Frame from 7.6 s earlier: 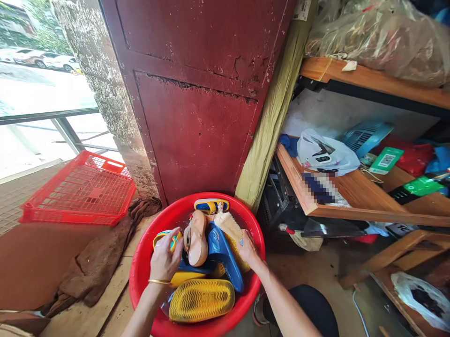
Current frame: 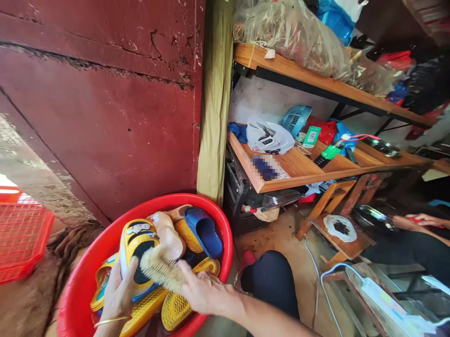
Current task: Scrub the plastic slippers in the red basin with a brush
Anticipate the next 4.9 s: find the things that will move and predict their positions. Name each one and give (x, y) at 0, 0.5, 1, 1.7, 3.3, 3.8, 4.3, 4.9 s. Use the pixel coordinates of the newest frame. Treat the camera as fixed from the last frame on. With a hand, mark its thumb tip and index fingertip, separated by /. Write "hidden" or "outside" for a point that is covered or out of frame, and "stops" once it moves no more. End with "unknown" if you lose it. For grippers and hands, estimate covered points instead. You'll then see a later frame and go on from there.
scrub brush with blue handle: (169, 273) (182, 254) (190, 240) (183, 250) (183, 242) (195, 230) (191, 250) (198, 235)
small yellow slipper with teal insole: (187, 234) (187, 234) (187, 234) (187, 234) (187, 234) (184, 229) (166, 253) (150, 249)
yellow two-strap slipper with blue insole: hidden (137, 249) (120, 263) (91, 285) stops

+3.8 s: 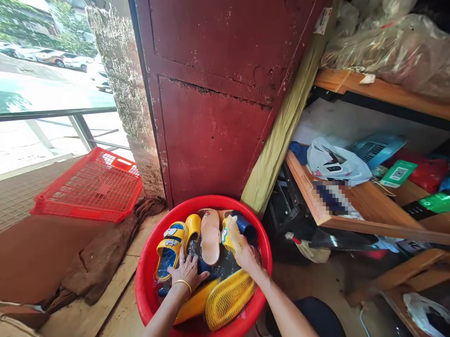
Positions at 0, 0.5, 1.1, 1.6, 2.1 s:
scrub brush with blue handle: (236, 238) (234, 258) (241, 246) (224, 280) (256, 283)
small yellow slipper with teal insole: (229, 233) (215, 251) (203, 241) (211, 239) (187, 235)
left hand: (205, 273)/(198, 262) (213, 251)/(213, 247) (201, 246)/(196, 240) (209, 248)/(202, 239) (188, 238)/(177, 228)
right hand: (240, 253)/(239, 239) (222, 261)/(222, 254) (246, 261)/(238, 245) (215, 258)/(208, 250) (249, 289)/(247, 264)

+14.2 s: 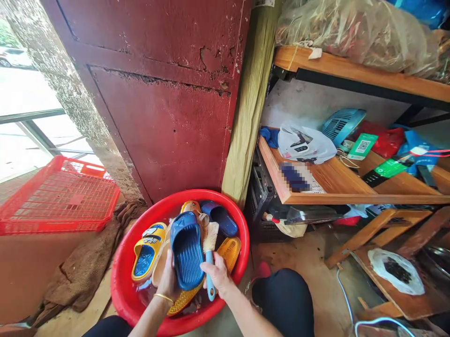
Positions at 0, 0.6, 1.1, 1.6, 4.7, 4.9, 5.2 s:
scrub brush with blue handle: (210, 253) (195, 259) (191, 272) (195, 252) (199, 246) (235, 234) (236, 234)
dark blue slipper: (187, 249) (189, 242) (189, 243) (189, 247) (175, 215) (182, 223) (188, 230)
left hand: (172, 248)/(186, 242) (177, 242)/(179, 232) (183, 246)/(181, 235) (181, 252)/(179, 239) (180, 220)/(176, 223) unknown
right hand: (201, 262)/(203, 261) (208, 279)/(201, 260) (208, 304)/(196, 284) (201, 271)/(194, 255) (220, 270)/(215, 253) (238, 253)/(237, 238) (236, 250)/(237, 238)

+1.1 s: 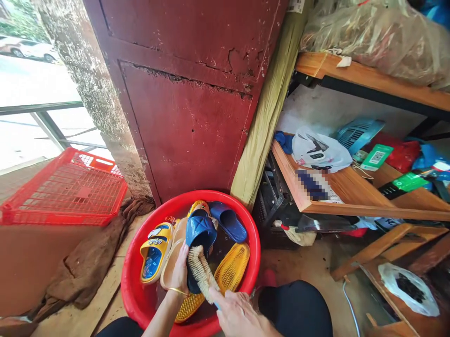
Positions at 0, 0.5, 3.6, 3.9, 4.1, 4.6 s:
scrub brush with blue handle: (204, 276) (208, 255) (213, 249) (248, 239) (248, 239) (244, 240)
dark blue slipper: (200, 245) (199, 250) (186, 216) (194, 224) (201, 231) (201, 231)
left hand: (195, 248)/(192, 237) (193, 254)/(189, 240) (193, 221)/(187, 224) unknown
right hand: (222, 311)/(209, 289) (214, 276)/(206, 258) (234, 276)/(228, 257) (251, 259)/(249, 243) (248, 255)/(247, 242) (247, 260)/(246, 244)

